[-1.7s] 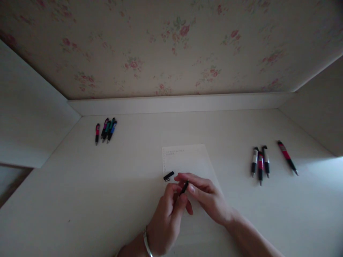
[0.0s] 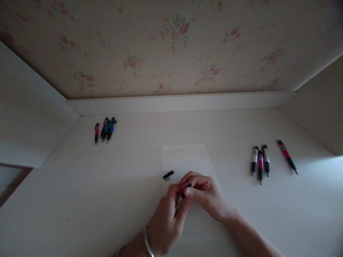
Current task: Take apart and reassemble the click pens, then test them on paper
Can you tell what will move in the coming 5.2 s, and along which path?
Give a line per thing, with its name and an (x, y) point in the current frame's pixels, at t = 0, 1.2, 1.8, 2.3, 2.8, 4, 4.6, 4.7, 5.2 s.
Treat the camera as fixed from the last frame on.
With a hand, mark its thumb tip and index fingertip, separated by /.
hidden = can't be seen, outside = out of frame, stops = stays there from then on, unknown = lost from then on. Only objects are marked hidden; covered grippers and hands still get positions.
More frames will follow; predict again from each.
white click pen: (183, 195) (180, 190) (161, 183) (160, 184) (161, 185) (181, 184) (178, 187) (179, 187) (148, 176)
black pen grip: (168, 174) (168, 174) (169, 175) (169, 168) (170, 169) (191, 168) (183, 179) (183, 183) (148, 164)
left hand: (187, 195)/(189, 197) (184, 190)/(186, 197) (162, 172)/(168, 177) (162, 169)/(167, 177) (162, 170)/(166, 177) (183, 182)/(187, 193) (179, 179)/(183, 196) (179, 180)/(184, 187) (147, 162)/(155, 165)
right hand: (185, 191)/(186, 195) (182, 182)/(181, 191) (175, 187)/(165, 179) (176, 182)/(169, 174) (174, 180)/(168, 175) (194, 168)/(193, 163) (182, 181)/(179, 179) (180, 186)/(176, 183) (170, 180)/(167, 171)

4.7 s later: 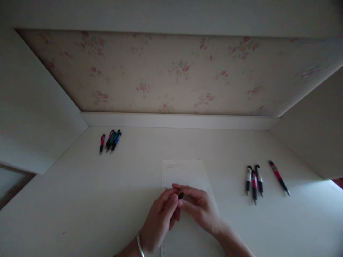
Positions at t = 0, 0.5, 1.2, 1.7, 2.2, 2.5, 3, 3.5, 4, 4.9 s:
white click pen: (177, 201) (149, 187) (157, 194) (158, 192) (169, 219) (170, 219) (170, 218) (170, 217) (177, 208) (178, 203)
black pen grip: (181, 196) (151, 175) (158, 178) (162, 181) (176, 196) (178, 197) (177, 196) (176, 199) hidden hidden
silver pen tip cone: (166, 189) (166, 189) (167, 188) (169, 184) (182, 183) (182, 186) (179, 189) (177, 193) hidden hidden
left hand: (177, 193)/(182, 202) (150, 173)/(155, 177) (158, 178)/(163, 182) (163, 182)/(166, 190) (177, 195)/(180, 202) (178, 196)/(182, 205) (177, 195)/(180, 206) (177, 196)/(180, 205) (178, 197)/(181, 207) (179, 196)/(182, 208)
right hand: (178, 200)/(174, 196) (169, 194)/(166, 184) (170, 190)/(164, 186) (174, 185)/(168, 185) (186, 180)/(185, 177) (185, 182)/(185, 177) (182, 186)/(180, 181) (179, 190)/(179, 183) (181, 191)/(181, 178) (181, 193)/(183, 179)

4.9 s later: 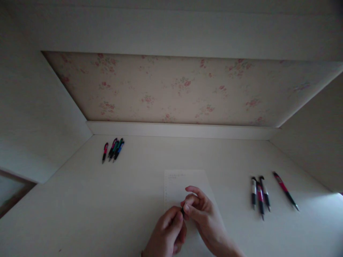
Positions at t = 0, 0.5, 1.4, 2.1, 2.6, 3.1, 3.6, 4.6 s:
white click pen: (182, 216) (181, 220) (188, 212) (173, 221) (217, 172) (191, 194) (186, 205) (191, 172)
black pen grip: hidden (187, 205) (192, 200) (183, 208) hidden hidden hidden hidden
silver pen tip cone: hidden (191, 195) (196, 189) (191, 199) hidden hidden hidden hidden
left hand: (183, 209)/(186, 223) (179, 206)/(189, 228) (189, 215)/(192, 231) (163, 205)/(169, 229) (182, 226)/(188, 211) (185, 228)/(192, 216) (191, 225)/(189, 234) (201, 248)/(191, 249)
right hand: (185, 205)/(186, 190) (191, 193)/(185, 198) (193, 196)/(185, 191) (177, 214)/(173, 212) (198, 179)/(195, 177) (176, 178)/(176, 187) (171, 189)/(177, 197) (181, 170)/(180, 175)

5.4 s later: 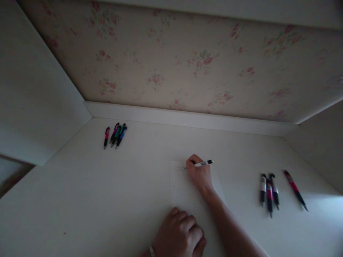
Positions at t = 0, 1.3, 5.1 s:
white click pen: (200, 164) (202, 228) (254, 192)
left hand: (207, 237)/(196, 239) outside (121, 145)/(122, 142)
right hand: (189, 162)/(188, 167) (184, 204)/(191, 215) unknown

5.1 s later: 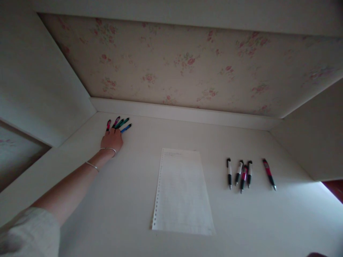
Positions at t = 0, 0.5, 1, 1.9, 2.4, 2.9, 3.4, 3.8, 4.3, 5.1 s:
blue click pen: (125, 129) (124, 130) (123, 130) (178, 167) (178, 165) (169, 161) (167, 168) (168, 169) (170, 175) (167, 172)

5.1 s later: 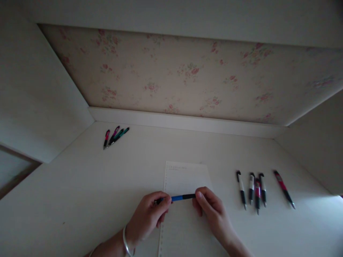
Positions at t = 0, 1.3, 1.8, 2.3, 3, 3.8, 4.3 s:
blue click pen: (177, 198) (178, 201) (179, 199) (178, 207) (178, 217) stops
left hand: (172, 197)/(170, 210) (174, 202)/(173, 208) (175, 199)/(172, 210) (178, 210)/(180, 209) (181, 213)/(182, 224) (180, 210)/(174, 232) (179, 207)/(171, 230)
right hand: (196, 192)/(195, 204) (197, 190)/(200, 206) (200, 194)/(195, 195) (197, 196)/(195, 207) (187, 207)/(193, 225) (187, 212)/(187, 222) (187, 214)/(185, 221)

